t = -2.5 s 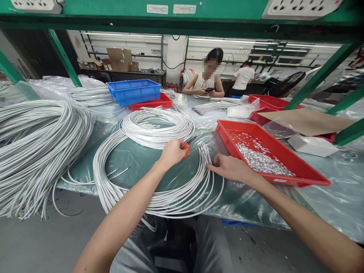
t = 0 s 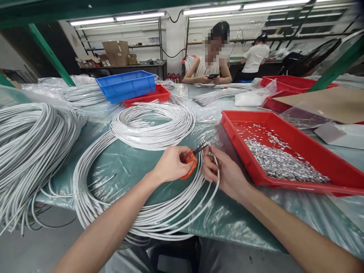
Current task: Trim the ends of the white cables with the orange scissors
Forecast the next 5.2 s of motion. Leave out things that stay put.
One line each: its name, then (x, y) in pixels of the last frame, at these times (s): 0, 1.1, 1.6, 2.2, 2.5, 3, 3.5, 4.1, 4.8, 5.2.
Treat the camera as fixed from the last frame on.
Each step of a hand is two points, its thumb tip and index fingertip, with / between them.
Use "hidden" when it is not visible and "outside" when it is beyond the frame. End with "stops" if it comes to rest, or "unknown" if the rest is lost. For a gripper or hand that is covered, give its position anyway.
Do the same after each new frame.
white cable: (208, 202) (205, 204) (205, 204) (205, 207) (207, 207) (207, 207) (210, 207) (211, 215) stops
left hand: (192, 163)/(187, 164) (190, 166)/(188, 169) (190, 167)/(187, 170) (188, 164)/(186, 170) (188, 165)/(186, 171) (187, 164)/(185, 170) (186, 165)/(185, 171) (200, 162)/(194, 165) (206, 162)/(199, 159) (205, 161)/(198, 158)
right hand: (209, 144)/(206, 155) (207, 149)/(205, 157) (204, 150)/(203, 159) (201, 152)/(204, 156) (203, 152)/(205, 160) (202, 152)/(204, 156) (203, 154)/(204, 160) (210, 156)/(209, 159) (197, 160)/(202, 167) (195, 161)/(200, 165)

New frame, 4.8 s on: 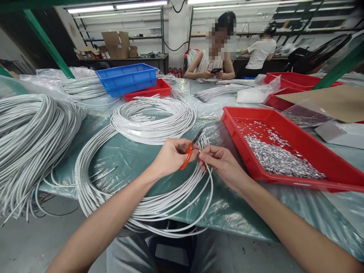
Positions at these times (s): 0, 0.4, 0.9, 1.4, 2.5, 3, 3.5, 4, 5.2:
orange-handled scissors: (191, 148) (190, 147) (189, 146) (188, 146) (188, 147) (189, 147) (190, 148) (187, 147) (177, 142)
white cable: (208, 207) (207, 207) (207, 206) (206, 207) (206, 208) (208, 210) (209, 212) (209, 213) (216, 206)
left hand: (206, 156)/(199, 153) (205, 155)/(199, 153) (205, 155)/(198, 152) (199, 155)/(196, 152) (204, 154)/(197, 153) (203, 155)/(196, 155) (204, 159)/(196, 155) (195, 152)/(191, 153) (177, 144)/(174, 149)
right hand: (198, 154)/(202, 160) (195, 154)/(200, 159) (196, 152)/(200, 159) (195, 155)/(198, 157) (196, 153)/(197, 162) (197, 155)/(198, 164) (198, 154)/(201, 167) (200, 154)/(202, 164) (221, 164)/(220, 164)

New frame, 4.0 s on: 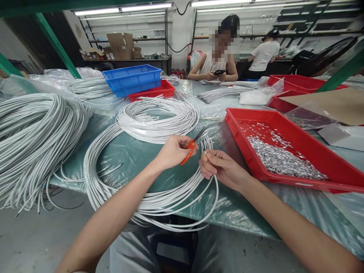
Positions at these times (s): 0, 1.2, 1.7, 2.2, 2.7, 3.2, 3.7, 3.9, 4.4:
orange-handled scissors: (191, 146) (181, 141) (182, 141) (184, 144) (185, 144) (186, 145) (190, 146) stops
white cable: (213, 208) (219, 204) (211, 210) (181, 243) hidden hidden hidden hidden hidden
left hand: (199, 151)/(195, 152) (181, 143)/(178, 148) (181, 142)/(179, 148) (183, 146)/(181, 151) (183, 147)/(181, 151) (196, 144)/(182, 150) (197, 147)/(182, 151) (199, 150)/(183, 153) (201, 150)/(183, 153)
right hand: (205, 152)/(206, 162) (224, 164)/(223, 164) (213, 176)/(219, 179) (208, 263)/(212, 270) (212, 160)/(223, 165) (205, 132)/(200, 138) (206, 141)/(207, 145) (206, 142)/(206, 147) (206, 143)/(205, 144)

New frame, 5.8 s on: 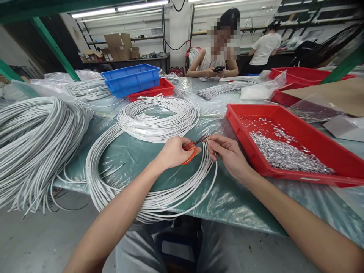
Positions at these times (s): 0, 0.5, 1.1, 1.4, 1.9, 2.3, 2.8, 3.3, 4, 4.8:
white cable: (208, 193) (208, 195) (209, 194) (210, 194) (213, 195) (214, 197) (213, 201) stops
left hand: (202, 151)/(184, 153) (202, 151)/(183, 153) (202, 152)/(184, 155) (204, 153)/(185, 157) (206, 153)/(185, 157) (204, 154)/(186, 154) (208, 149)/(205, 146) (205, 149)/(198, 149) (203, 150)/(194, 149) (208, 148)/(201, 147)
right hand: (207, 141)/(206, 143) (206, 142)/(206, 143) (207, 141)/(206, 145) (207, 142)/(208, 147) (209, 142)/(208, 148) (212, 142)/(212, 147) (205, 145)/(204, 152) (202, 147)/(204, 154) stops

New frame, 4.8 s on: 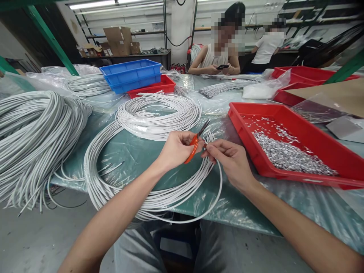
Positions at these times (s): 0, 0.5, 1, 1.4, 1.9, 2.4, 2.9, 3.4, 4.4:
left hand: (211, 147)/(204, 146) (208, 148)/(200, 148) (210, 148)/(200, 148) (210, 147)/(203, 146) (209, 148)/(199, 148) (207, 144)/(201, 145) (211, 145)/(199, 153) (212, 149)/(203, 152) (208, 141)/(200, 142)
right hand: (206, 146)/(206, 151) (204, 148)/(203, 151) (204, 147)/(205, 150) (204, 146)/(204, 151) (204, 148)/(203, 151) (204, 146)/(202, 152) (209, 150)/(206, 157) (209, 152)/(206, 158) (207, 148)/(199, 139)

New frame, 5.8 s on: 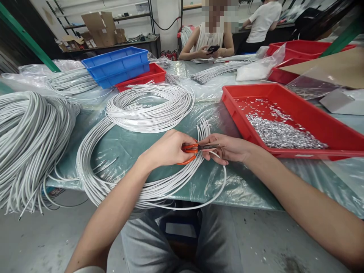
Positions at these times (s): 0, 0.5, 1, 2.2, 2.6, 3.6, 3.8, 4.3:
orange-handled scissors: (195, 149) (192, 146) (193, 145) (180, 133) (174, 131) (176, 131) (176, 130) (180, 133)
white cable: (216, 196) (212, 197) (213, 196) (205, 190) (206, 187) (211, 224) stops
left hand: (187, 152)/(184, 155) (184, 147)/(184, 151) (185, 146)/(185, 149) (182, 138)/(181, 141) (177, 134)/(174, 139) (175, 134)/(174, 138) (175, 133)/(174, 137) (177, 135)/(175, 139)
right hand: (201, 150)/(196, 153) (195, 143)/(194, 145) (196, 146)/(194, 146) (198, 133)/(195, 132) (196, 131)/(198, 134) (229, 162)/(230, 160) (210, 131)/(213, 133) (209, 117)/(211, 116)

